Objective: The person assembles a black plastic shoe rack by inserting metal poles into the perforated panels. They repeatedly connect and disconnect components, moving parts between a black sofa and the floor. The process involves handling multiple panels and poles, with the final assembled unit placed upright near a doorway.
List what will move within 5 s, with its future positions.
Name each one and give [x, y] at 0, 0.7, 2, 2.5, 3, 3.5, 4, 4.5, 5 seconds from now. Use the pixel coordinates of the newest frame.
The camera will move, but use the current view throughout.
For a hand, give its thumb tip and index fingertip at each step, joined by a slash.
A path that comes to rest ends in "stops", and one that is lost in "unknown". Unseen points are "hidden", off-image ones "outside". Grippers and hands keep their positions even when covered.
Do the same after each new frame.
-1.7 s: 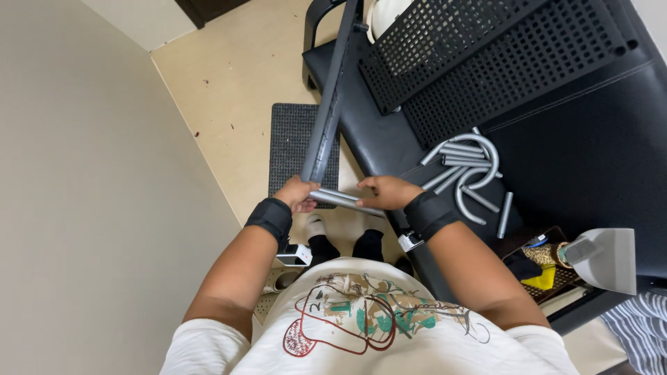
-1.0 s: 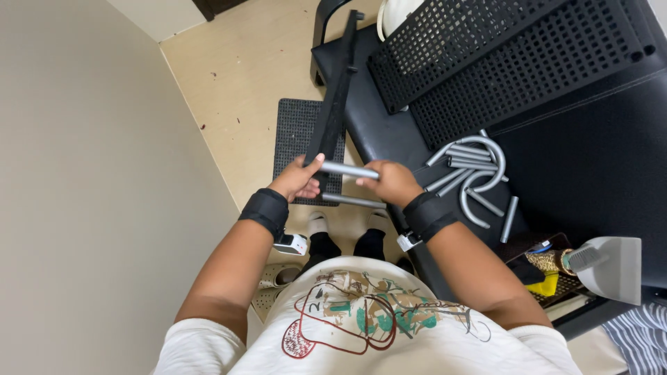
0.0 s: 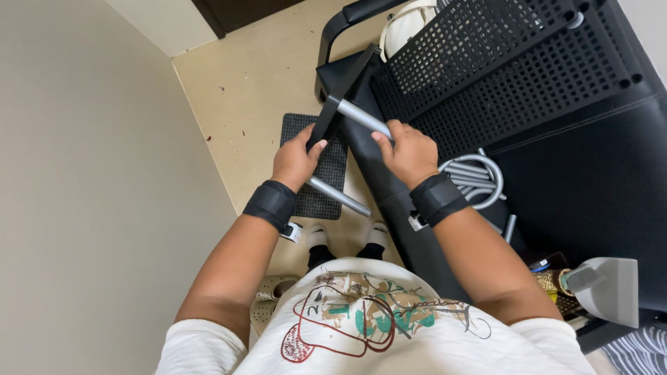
black perforated shelf panel: [340, 102] [348, 92] [356, 89] [356, 86] [358, 80] [364, 68] [359, 64] [379, 91] [385, 93]
straight silver metal pole: [369, 122] [378, 108] [381, 101] [381, 99] [393, 81] [392, 67] [406, 89] [445, 164] hidden
straight silver metal pole: [340, 196] [344, 186] [343, 181] [340, 176] [356, 168] [355, 159] [366, 148] [408, 157] [415, 157]
left hand: [324, 142]/[316, 123] [329, 130]/[321, 113] [326, 112]/[349, 69] [324, 106]/[351, 63] [341, 95]/[363, 49] [340, 79]/[364, 34] [337, 73]/[346, 24] [382, 99]/[383, 50] [388, 101]/[389, 52]
right hand: [376, 135]/[389, 131] [384, 130]/[396, 113] [389, 116]/[387, 115] [387, 114]/[390, 107] [400, 101]/[411, 79] [401, 82]/[403, 61] [414, 101]/[412, 89] [453, 172]/[453, 163] [463, 157]/[469, 146]

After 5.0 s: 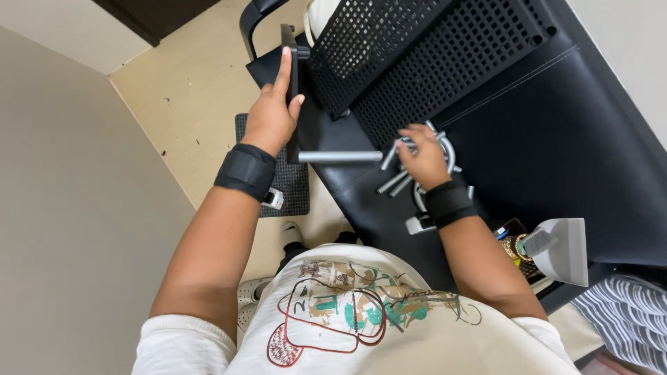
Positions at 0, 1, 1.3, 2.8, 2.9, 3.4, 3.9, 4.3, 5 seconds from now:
black perforated shelf panel: [293, 94] [270, 72] [271, 68] [263, 52] [257, 49] [252, 25] outside outside [233, 52]
straight silver metal pole: [340, 157] [308, 141] [308, 137] [295, 128] [290, 124] [278, 100] [253, 52] [259, 28] [394, 110]
left hand: [300, 101]/[283, 50] [271, 118]/[255, 103] [270, 114]/[253, 99] [256, 103]/[240, 88] [254, 101]/[237, 87] [238, 67]/[223, 55] [209, 3]/outside outside [205, 30]/[195, 27]
right hand: [399, 144]/[405, 131] [308, 148]/[328, 146] [309, 141]/[329, 149] [294, 136]/[298, 124] [296, 139]/[301, 119] [281, 106]/[288, 96] [261, 50]/[270, 62] [267, 39]/[276, 28] [399, 127]/[407, 112]

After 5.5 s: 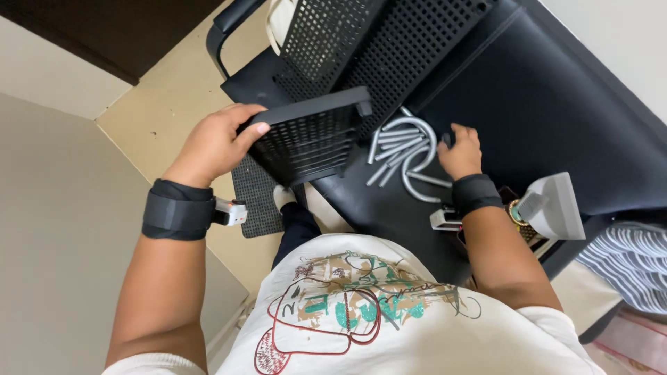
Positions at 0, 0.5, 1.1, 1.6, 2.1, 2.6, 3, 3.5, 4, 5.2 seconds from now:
black perforated shelf panel: [307, 138] [378, 141] [381, 103] [423, 127] [491, 140] [505, 114] [526, 115] [515, 114] stops
left hand: [265, 126]/[262, 111] [346, 119]/[352, 100] [385, 146]/[378, 96] [392, 157]/[406, 133] [429, 124]/[440, 87] [415, 139]/[418, 120] [403, 136]/[401, 118] [332, 141]/[325, 126] [249, 230]/[239, 222] outside
right hand: [441, 147]/[455, 127] [398, 177]/[393, 145] [413, 121]/[415, 110] [421, 135]/[443, 99] [487, 129]/[501, 104] [535, 90]/[561, 65] [483, 119]/[509, 90] [429, 145]/[429, 133] [327, 180]/[322, 170] [271, 262]/[266, 257]

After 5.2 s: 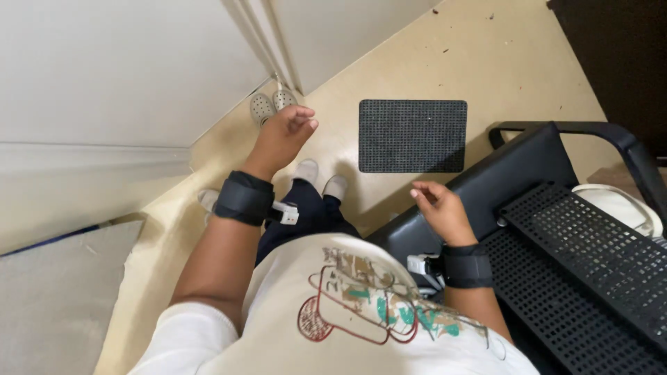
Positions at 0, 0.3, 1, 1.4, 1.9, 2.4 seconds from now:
left hand: [315, 121]/[313, 114] [310, 120]/[307, 112] [200, 160]/[198, 153] [120, 182]/[120, 177] [67, 253]/[69, 251] [96, 265]/[100, 271]
right hand: [414, 193]/[415, 185] [402, 176]/[402, 167] [298, 150]/[295, 143] [216, 161]/[214, 152] [107, 199]/[103, 194] [67, 203]/[68, 205]

